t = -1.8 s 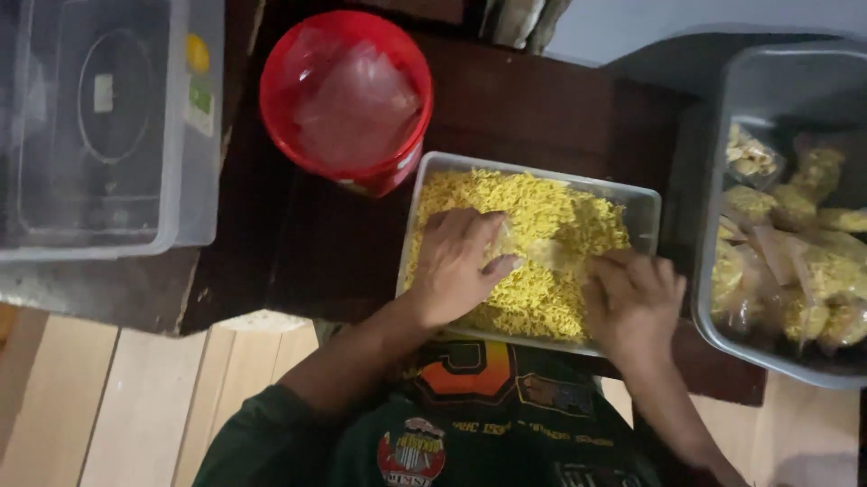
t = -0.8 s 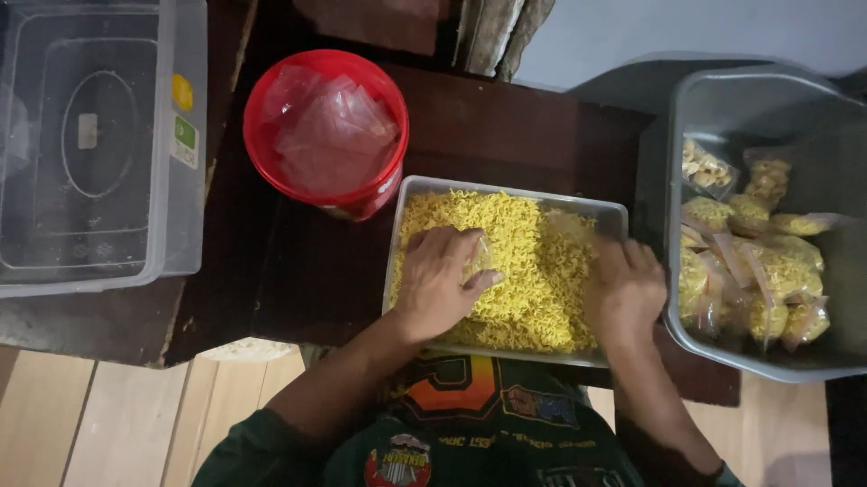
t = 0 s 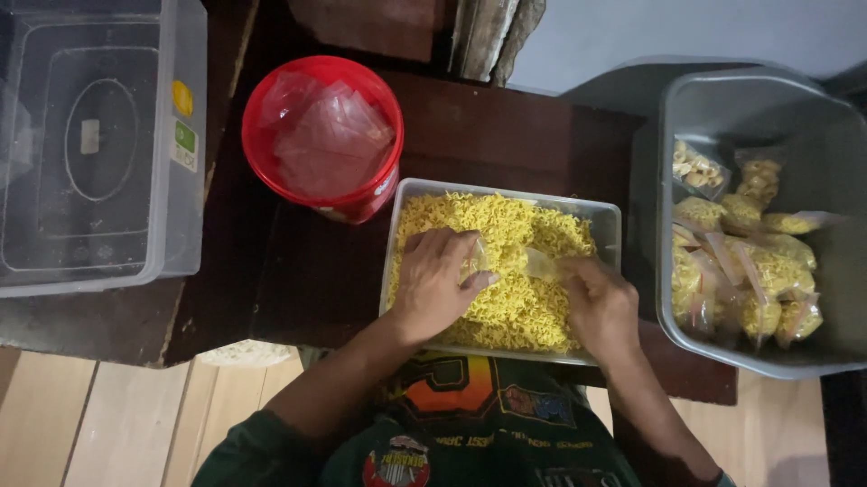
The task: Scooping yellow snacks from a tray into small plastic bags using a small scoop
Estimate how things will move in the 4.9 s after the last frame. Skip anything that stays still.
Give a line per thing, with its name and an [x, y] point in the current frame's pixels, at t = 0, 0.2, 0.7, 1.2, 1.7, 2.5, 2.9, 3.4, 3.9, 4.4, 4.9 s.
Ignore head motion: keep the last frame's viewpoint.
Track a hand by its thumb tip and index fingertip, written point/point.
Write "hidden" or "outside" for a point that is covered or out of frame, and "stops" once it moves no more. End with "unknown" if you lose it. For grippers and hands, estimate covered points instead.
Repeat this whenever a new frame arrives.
translucent plastic scoop: [540, 265] [538, 265] [512, 256] [517, 232] [556, 259] [547, 268] [506, 261] [552, 247] [536, 273] [532, 267] [499, 260]
right hand: [569, 272]/[555, 262] [568, 272]/[553, 264] [558, 266]/[545, 261] [546, 249]/[523, 230] [597, 283]/[575, 266] [571, 275]/[557, 266] [529, 270]/[510, 259] [582, 262]/[577, 250] [555, 277]/[547, 267] [560, 269]/[550, 258] [534, 268]/[516, 264]

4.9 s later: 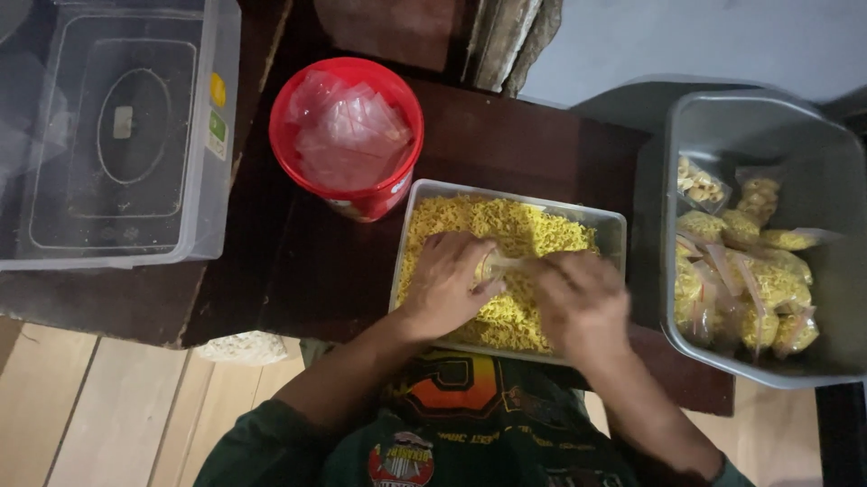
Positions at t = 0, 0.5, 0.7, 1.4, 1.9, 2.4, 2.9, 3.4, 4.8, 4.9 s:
translucent plastic scoop: [509, 264] [502, 272] [526, 261] [559, 267] [556, 273] [555, 267] [556, 255] [548, 272] [526, 277] [520, 275]
small clear plastic bag: [484, 266] [487, 278] [486, 268] [466, 246] [475, 249] [470, 250] [471, 257] [481, 256] [504, 277] [504, 278]
left hand: [496, 278]/[495, 245] [515, 289]/[510, 250] [498, 277]/[498, 244] [491, 254]/[487, 222] [503, 261]/[494, 221] [493, 271]/[488, 229] [493, 263]/[481, 229] [507, 269]/[497, 224] [514, 283]/[512, 262] [513, 283]/[517, 254]
right hand: [543, 273]/[526, 269] [523, 277]/[519, 289] [573, 269]/[553, 268] [589, 286]/[578, 274] [587, 285]/[577, 275] [578, 287]/[580, 266] [584, 277]/[579, 258] [575, 284]/[563, 278] [553, 284]/[543, 279] [541, 285]/[530, 278]

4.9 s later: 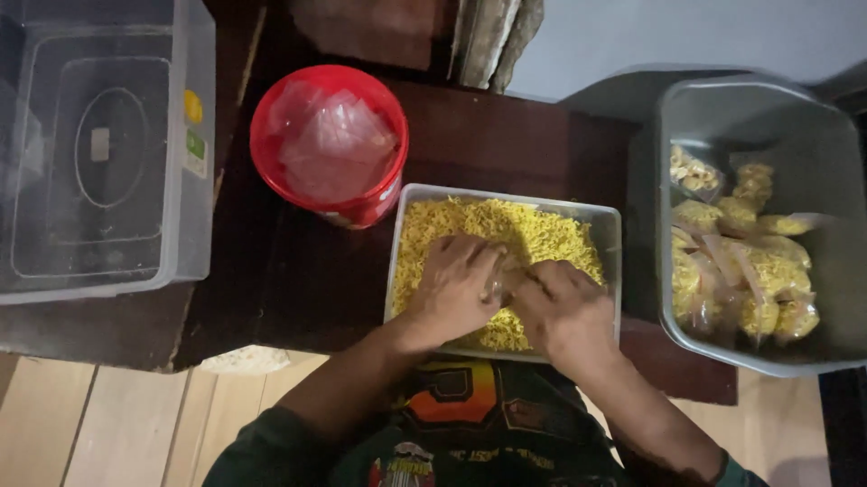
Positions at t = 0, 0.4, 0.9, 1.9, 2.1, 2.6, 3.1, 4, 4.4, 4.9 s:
translucent plastic scoop: [508, 277] [575, 277] [554, 281] [524, 274] [565, 287] [532, 279] [526, 283] [535, 275] [531, 278] [555, 259]
small clear plastic bag: [493, 280] [467, 253] [477, 260] [489, 276] [472, 256] [471, 262] [475, 261] [475, 264] [487, 272] [484, 271]
left hand: [503, 284]/[505, 256] [494, 264]/[479, 225] [504, 273]/[489, 233] [500, 285]/[496, 261] [493, 261]/[477, 237] [496, 266]/[479, 234] [493, 269]/[480, 237] [491, 270]/[481, 239] [493, 279]/[494, 249] [500, 281]/[491, 248]
right hand: [530, 286]/[518, 280] [608, 289]/[600, 293] [575, 289]/[569, 281] [566, 285]/[554, 281] [607, 292]/[594, 284] [552, 284]/[543, 275] [534, 285]/[527, 280] [563, 283]/[552, 277] [568, 285]/[558, 280] [588, 278]/[584, 271]

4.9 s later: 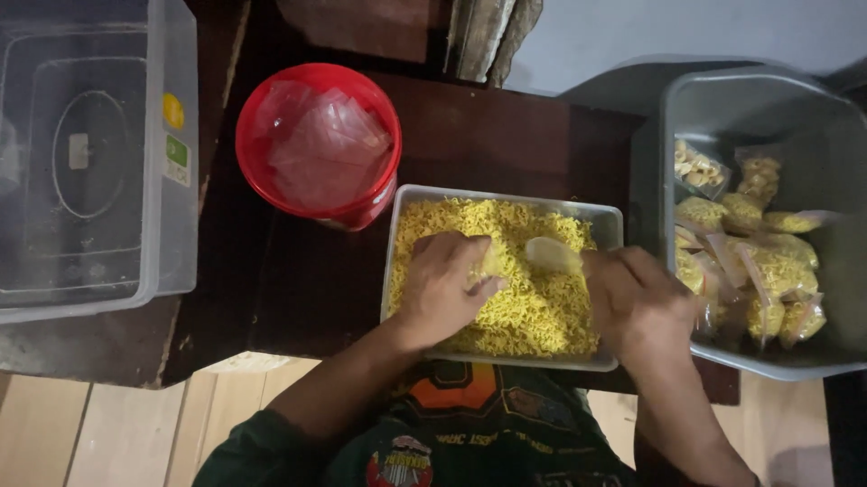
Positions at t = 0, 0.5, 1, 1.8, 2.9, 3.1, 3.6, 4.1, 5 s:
translucent plastic scoop: [554, 254] [530, 275] [540, 274] [527, 280] [533, 251] [537, 275] [479, 275] [479, 275] [559, 250]
small clear plastic bag: [482, 266] [473, 260] [474, 262] [480, 271] [470, 257] [469, 256] [450, 247] [462, 256] [461, 255]
left hand: [499, 277]/[489, 244] [494, 269]/[481, 236] [495, 270]/[481, 237] [492, 278]/[487, 250] [490, 262]/[480, 231] [491, 257]/[477, 225] [471, 253]/[462, 238] [487, 266]/[466, 228] [487, 260]/[464, 224]
right hand: [588, 273]/[584, 266] [542, 276]/[534, 269] [552, 279]/[543, 272] [557, 281]/[544, 273] [571, 265]/[555, 257] [565, 280]/[556, 259] [602, 356]/[593, 329] [573, 295]/[570, 287] [602, 278]/[585, 262]

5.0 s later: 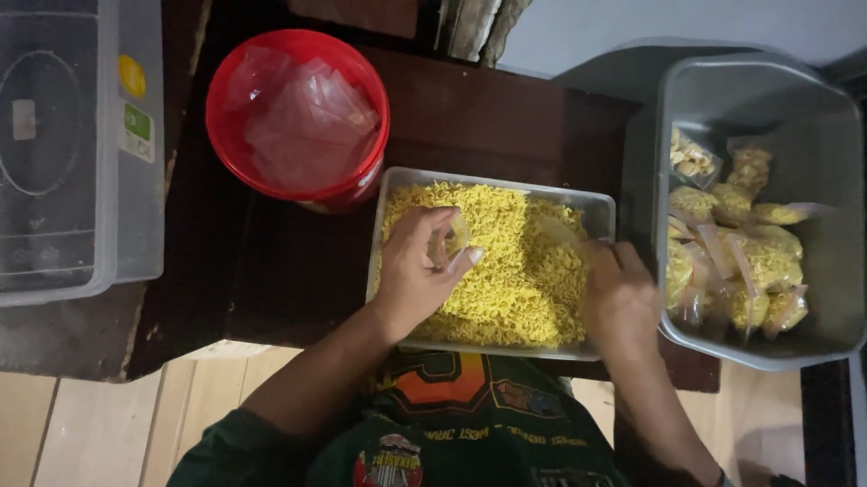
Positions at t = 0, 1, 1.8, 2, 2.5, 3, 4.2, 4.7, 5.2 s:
translucent plastic scoop: [559, 234] [523, 271] [498, 276] [533, 271] [526, 282] [534, 264] [501, 279] [538, 244] [536, 260]
small clear plastic bag: [452, 239] [458, 245] [476, 264] [464, 245] [457, 240] [461, 244] [470, 260] [452, 243] [462, 249]
left hand: [479, 246]/[456, 208] [484, 257]/[466, 221] [489, 271]/[484, 241] [482, 252]/[470, 222] [480, 245]/[463, 210] [483, 254]/[467, 216] [485, 263]/[484, 238] [483, 254]/[465, 216] [488, 259]/[473, 218]
right hand: [596, 265]/[579, 249] [553, 273]/[532, 259] [533, 275]/[518, 270] [578, 278]/[564, 269] [534, 284]/[526, 270] [544, 260]/[536, 254] [530, 265]/[504, 264] [578, 246]/[565, 232] [558, 260]/[549, 248]

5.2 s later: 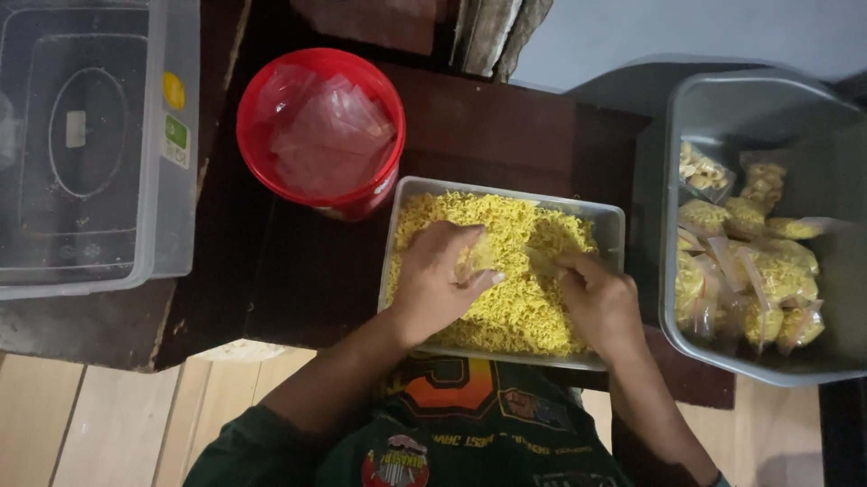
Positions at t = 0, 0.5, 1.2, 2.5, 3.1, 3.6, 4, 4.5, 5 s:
translucent plastic scoop: [545, 261] [547, 266] [525, 276] [531, 277] [538, 263] [527, 270] [532, 275] [543, 243] [528, 264]
left hand: [498, 267]/[483, 228] [495, 265]/[481, 232] [489, 274]/[492, 243] [491, 257]/[477, 225] [488, 257]/[475, 231] [490, 261]/[475, 230] [494, 272]/[488, 240] [495, 270]/[482, 233] [493, 269]/[481, 225]
right hand: [566, 270]/[557, 258] [571, 275]/[559, 260] [563, 274]/[546, 266] [546, 278]/[542, 274] [553, 267]/[547, 258] [552, 274]/[544, 267] [562, 278]/[552, 267] [582, 254]/[574, 250] [542, 266]/[539, 257]

